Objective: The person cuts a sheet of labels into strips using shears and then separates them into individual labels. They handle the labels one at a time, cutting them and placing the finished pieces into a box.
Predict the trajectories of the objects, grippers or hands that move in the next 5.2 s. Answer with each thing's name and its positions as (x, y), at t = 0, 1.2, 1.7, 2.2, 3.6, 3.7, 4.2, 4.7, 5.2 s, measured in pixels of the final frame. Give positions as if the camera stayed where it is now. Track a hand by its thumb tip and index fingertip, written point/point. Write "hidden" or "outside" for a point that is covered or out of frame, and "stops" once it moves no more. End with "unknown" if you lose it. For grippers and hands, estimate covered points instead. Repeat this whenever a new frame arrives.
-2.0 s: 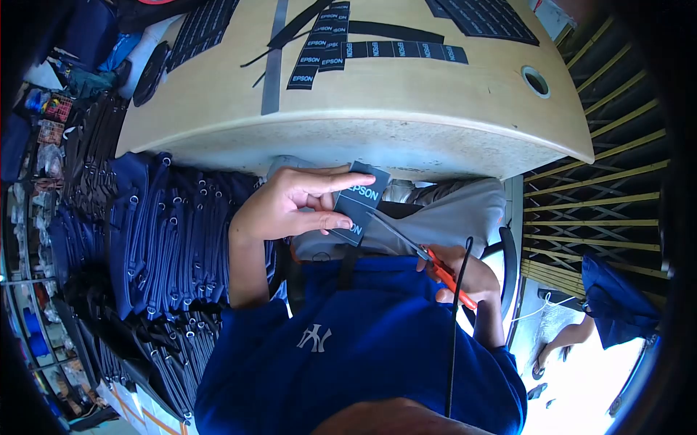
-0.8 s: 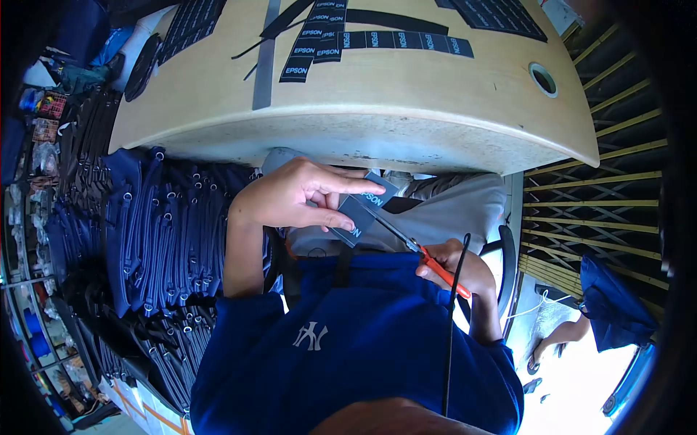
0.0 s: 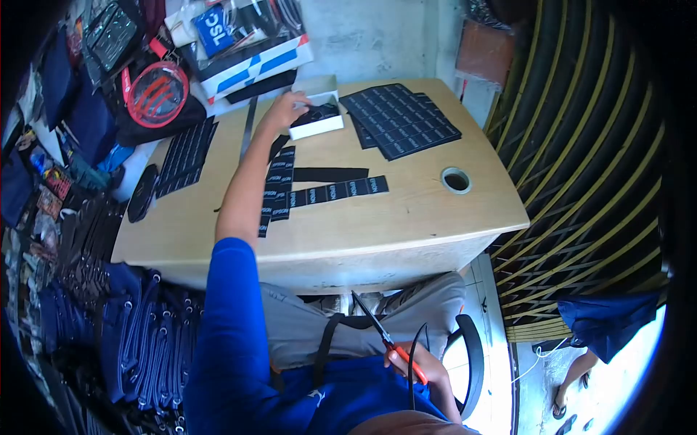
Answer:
orange-handled shears: (389, 344) (388, 318) (373, 291) (359, 302) (377, 371) (378, 372) (371, 378) (368, 376) (363, 353)
long black EPSON label strip: (340, 190) (346, 240) (348, 312) (341, 328) (312, 350) (312, 356) (304, 377) (295, 380) (302, 361)
single black EPSON label: hidden hidden hidden hidden hidden hidden hidden (312, 342) (299, 316)
left hand: (306, 111)/(310, 103) (325, 259)/(325, 250) (330, 343)/(331, 337) (334, 336)/(330, 310) (305, 367)/(315, 326) (303, 372)/(319, 333) (304, 383)/(326, 347) (299, 380)/(317, 343) (303, 361)/(303, 312)
right hand: (388, 353)/(389, 366) (371, 334)/(366, 339) (339, 309)/(343, 307) (332, 325)/(336, 317) (377, 402)/(374, 374) (381, 402)/(375, 377) (367, 396)/(377, 390) (360, 392)/(376, 392) (373, 382)/(361, 375)

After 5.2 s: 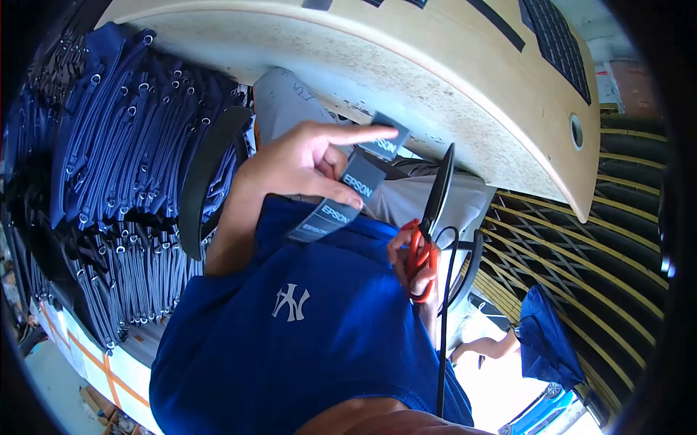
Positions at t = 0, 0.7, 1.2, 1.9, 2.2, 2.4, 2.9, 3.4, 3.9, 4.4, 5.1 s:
orange-handled shears: (425, 228) (437, 193) (468, 189) (461, 195) (467, 202) (468, 205) (467, 180) (483, 168) (458, 197) (418, 242) (412, 247)
long black EPSON label strip: (340, 202) (382, 213) (388, 208) (408, 205) (426, 201) (431, 202) (416, 198) (419, 198) (389, 173) (361, 204) (360, 205)
single black EPSON label: (384, 137) (414, 166) (440, 123) (476, 55) outside outside hidden hidden hidden hidden hidden
left hand: (354, 206)/(391, 134) (388, 226)/(422, 164) (393, 209)/(406, 171) (467, 61)/(478, 51) outside outside (446, 150)/(481, 100) (428, 191)/(450, 162) (390, 177)/(422, 122) (366, 206)/(419, 163) (356, 216)/(409, 177)
right hand: (435, 280)/(394, 249) (391, 207)/(402, 211) (421, 195)/(431, 194) (424, 199)/(435, 209) (433, 207)/(441, 218) (438, 209)/(444, 217) (438, 187)/(443, 196) (448, 179)/(454, 185) (454, 244)/(423, 224) (418, 289)/(406, 255) (413, 282)/(405, 268)

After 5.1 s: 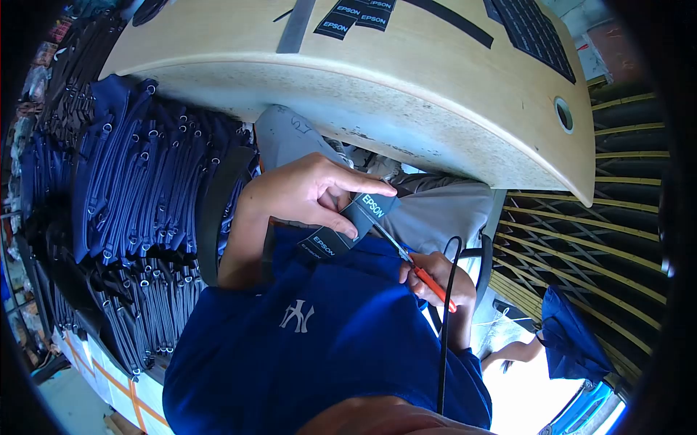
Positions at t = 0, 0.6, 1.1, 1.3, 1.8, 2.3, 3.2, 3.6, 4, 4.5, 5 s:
orange-handled shears: (408, 259) (406, 258) (402, 252) (416, 243) (426, 205) (452, 224) (477, 170) (442, 177) (426, 235) (411, 258) (410, 261)
long black EPSON label strip: (348, 225) (341, 229) (333, 224) (326, 212) (384, 217) (412, 229) (429, 168) (388, 185) (363, 193) (371, 216) (366, 223)
single black EPSON label: hidden hidden (366, 190) (354, 167) (415, 170) outside hidden hidden hidden hidden hidden
left hand: (346, 236)/(390, 194) (347, 234)/(387, 191) (346, 227)/(382, 179) (337, 208)/(366, 149) (397, 207)/(423, 149) outside (413, 189)/(430, 144) (382, 189)/(400, 140) (358, 201)/(387, 150) (367, 226)/(407, 186) (361, 235)/(404, 201)
right hand: (409, 292)/(406, 280) (407, 289)/(405, 279) (396, 277)/(410, 280) (416, 283)/(406, 274) (386, 221)/(398, 218) (417, 232)/(427, 234) (434, 178)/(439, 180) (404, 200)/(414, 192) (426, 281)/(409, 250) (411, 304)/(402, 276) (419, 305)/(411, 287)

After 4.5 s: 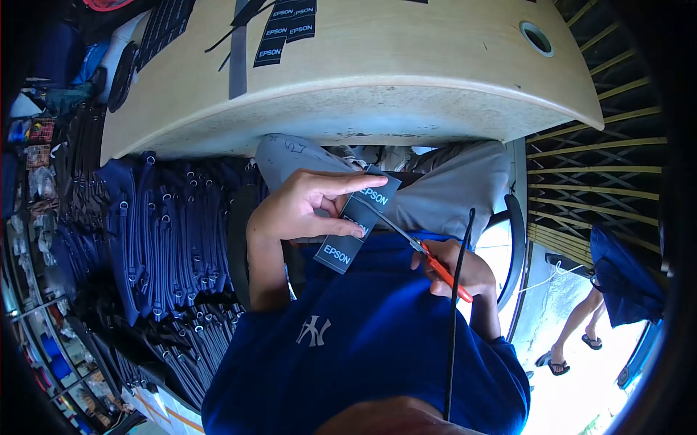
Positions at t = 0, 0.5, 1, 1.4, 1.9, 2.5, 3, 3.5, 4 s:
orange-handled shears: (419, 247) (417, 251) (415, 252) (417, 249) (435, 196) (459, 205) (461, 192) (442, 177) (435, 215)
long black EPSON label strip: (357, 221) (355, 229) (345, 238) (333, 228) (395, 208) (428, 205) (429, 185) (397, 174) (355, 188)
single black EPSON label: hidden hidden (375, 200) (358, 178) (411, 156) outside hidden hidden hidden
left hand: (358, 231)/(383, 180) (355, 241)/(385, 195) (353, 241)/(386, 197) (347, 226)/(369, 174) (404, 206)/(415, 143) outside (396, 75)/(410, 16) (397, 210)/(392, 160) (349, 213)/(356, 164)
right hand: (426, 295)/(419, 267) (430, 296)/(430, 276) (413, 279)/(428, 279) (414, 276)/(428, 274) (393, 228)/(401, 217) (418, 225)/(436, 228) (427, 207)/(442, 213) (398, 204)/(407, 191) (420, 261)/(414, 229)

